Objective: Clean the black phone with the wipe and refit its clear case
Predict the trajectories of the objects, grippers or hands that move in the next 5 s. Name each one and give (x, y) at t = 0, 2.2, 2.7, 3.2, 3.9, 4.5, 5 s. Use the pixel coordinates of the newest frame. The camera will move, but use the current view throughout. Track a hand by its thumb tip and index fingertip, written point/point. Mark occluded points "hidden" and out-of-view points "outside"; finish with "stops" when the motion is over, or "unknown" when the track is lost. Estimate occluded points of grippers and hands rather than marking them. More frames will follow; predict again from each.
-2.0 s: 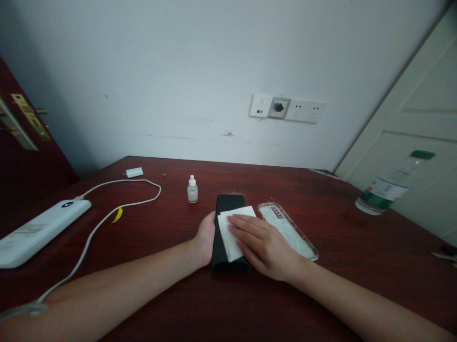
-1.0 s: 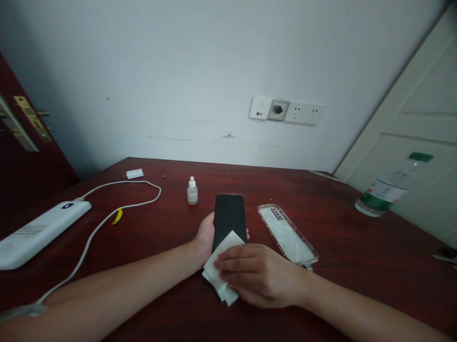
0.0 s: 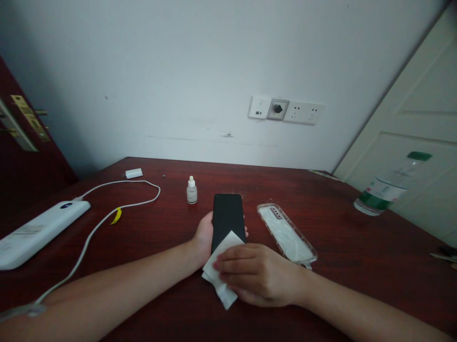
black smartphone: (228, 226) hidden (228, 233) (230, 234) (229, 236) (227, 234) (227, 229)
white folded wipe: (224, 269) (244, 211) (239, 240) (235, 236) (243, 212) (240, 227) (240, 273)
right hand: (233, 292)/(223, 286) (252, 220)/(242, 204) (247, 252)/(236, 245) (241, 251)/(229, 240) (250, 224)/(238, 209) (248, 234)/(241, 228) (254, 289)/(245, 285)

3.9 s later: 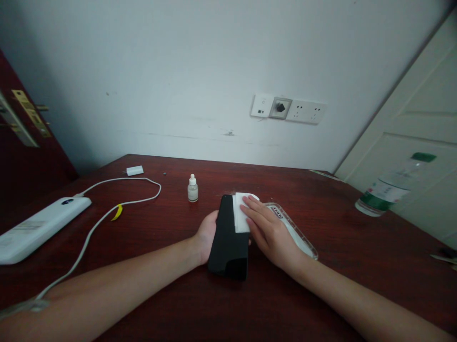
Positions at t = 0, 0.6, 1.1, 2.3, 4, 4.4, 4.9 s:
black smartphone: (230, 235) (228, 232) (227, 227) (227, 224) (235, 238) (234, 242) (232, 239)
white folded wipe: (244, 211) (241, 225) (241, 271) (233, 255) (233, 228) (238, 216) (245, 220)
left hand: (230, 211)/(248, 220) (228, 211)/(243, 214) (222, 210)/(240, 219) (221, 209)/(239, 217) (232, 212)/(244, 214) stops
right hand: (251, 222)/(240, 207) (249, 233)/(242, 227) (254, 287)/(246, 283) (233, 287)/(224, 263) (238, 258)/(225, 226) (239, 243)/(229, 213) (247, 235)/(239, 218)

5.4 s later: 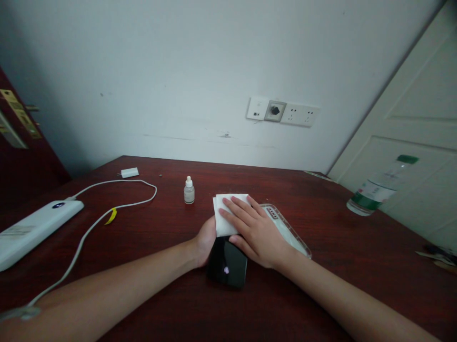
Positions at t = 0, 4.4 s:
white folded wipe: (230, 214) (248, 208)
right hand: (229, 240)/(221, 213) (260, 220)/(251, 203)

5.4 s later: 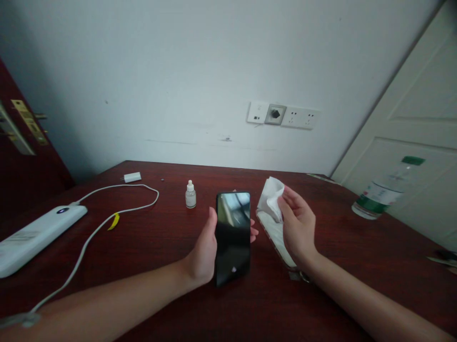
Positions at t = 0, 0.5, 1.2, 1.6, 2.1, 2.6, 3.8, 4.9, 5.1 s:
black smartphone: (233, 237) (245, 238) (242, 229) (249, 223) hidden hidden (235, 236) stops
white folded wipe: (271, 199) (259, 221) (240, 254) (246, 240) (248, 225) (224, 269) (240, 194) (179, 230) (179, 230)
left hand: (212, 207)/(247, 217) (246, 264)/(249, 214) (242, 252)/(240, 209) (245, 244)/(254, 211) unknown
right hand: (280, 198)/(281, 186) (272, 229)/(263, 213) (265, 297)/(243, 289) (269, 281)/(245, 267) (271, 257)/(252, 238) (244, 315)/(220, 301) (241, 195)/(237, 182) (292, 226)/(294, 219) (290, 228)/(291, 221)

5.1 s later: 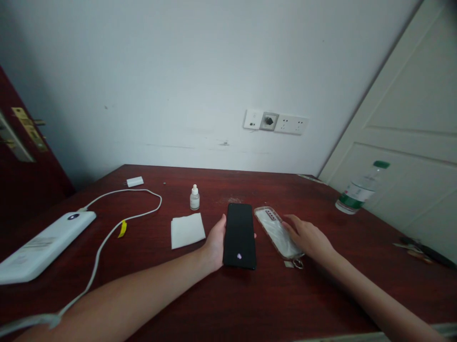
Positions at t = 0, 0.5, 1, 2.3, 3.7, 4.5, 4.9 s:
black smartphone: (240, 234) (240, 234) (238, 232) (237, 222) (236, 233) (238, 240) (241, 246)
clear phone case: (278, 233) (278, 233) (263, 220) (246, 228) (238, 238) (239, 242) (242, 247)
left hand: (226, 214)/(249, 221) (227, 214)/(248, 220) (229, 219)/(245, 221) (226, 211)/(243, 214) (216, 203)/(234, 214) (224, 207)/(235, 215) (228, 210)/(237, 217)
right hand: (285, 224)/(285, 218) (285, 225)/(285, 225) (273, 212)/(271, 210) (252, 219)/(243, 219) (248, 231)/(244, 234) (248, 224)/(242, 233) (249, 216)/(244, 231)

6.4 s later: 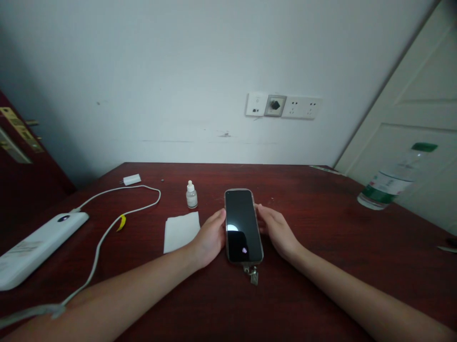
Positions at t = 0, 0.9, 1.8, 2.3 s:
black smartphone: (242, 224) (239, 235) (241, 237) (242, 239)
clear phone case: (243, 226) (240, 237) (242, 239) (243, 241)
left hand: (230, 210)/(237, 208) (229, 219)/(230, 209) (226, 221)/(233, 211) (215, 234)/(232, 215)
right hand: (257, 204)/(246, 208) (250, 223)/(247, 233) stops

